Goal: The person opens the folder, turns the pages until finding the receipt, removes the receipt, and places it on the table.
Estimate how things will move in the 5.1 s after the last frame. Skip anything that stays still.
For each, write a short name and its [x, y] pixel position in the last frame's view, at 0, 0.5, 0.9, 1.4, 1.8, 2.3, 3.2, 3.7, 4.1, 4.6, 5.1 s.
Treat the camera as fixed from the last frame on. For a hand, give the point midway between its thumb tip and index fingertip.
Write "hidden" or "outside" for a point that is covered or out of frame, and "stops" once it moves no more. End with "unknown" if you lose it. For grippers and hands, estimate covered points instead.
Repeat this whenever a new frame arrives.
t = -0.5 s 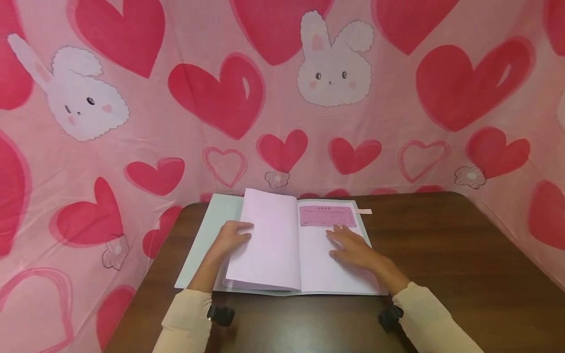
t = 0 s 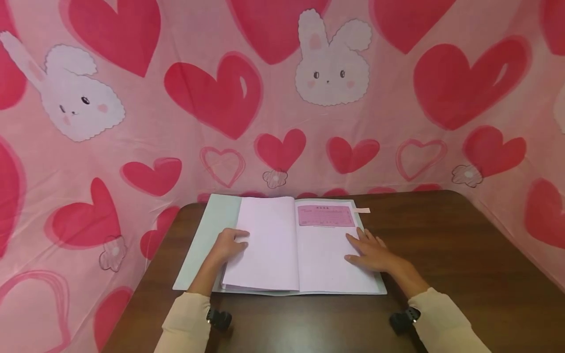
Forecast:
left hand: [246, 240] [246, 245] [249, 249] [263, 247] [285, 250] [302, 263] unknown

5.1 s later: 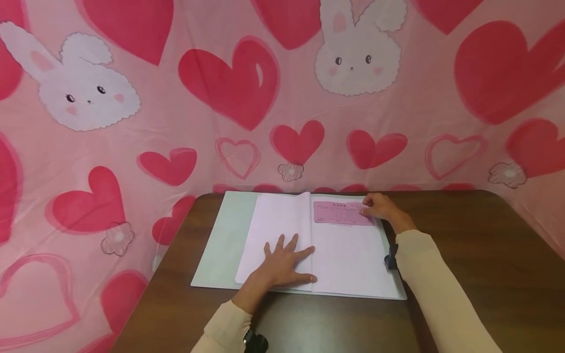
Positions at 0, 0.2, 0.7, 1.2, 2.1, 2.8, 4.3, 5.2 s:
pink receipt: [343, 213] [343, 212] [343, 212] [343, 210] [353, 216] [364, 217] [389, 220] [411, 222]
right hand: [364, 209] [365, 208] [367, 209] [365, 208] [376, 212] [386, 212] [414, 216] [440, 219]

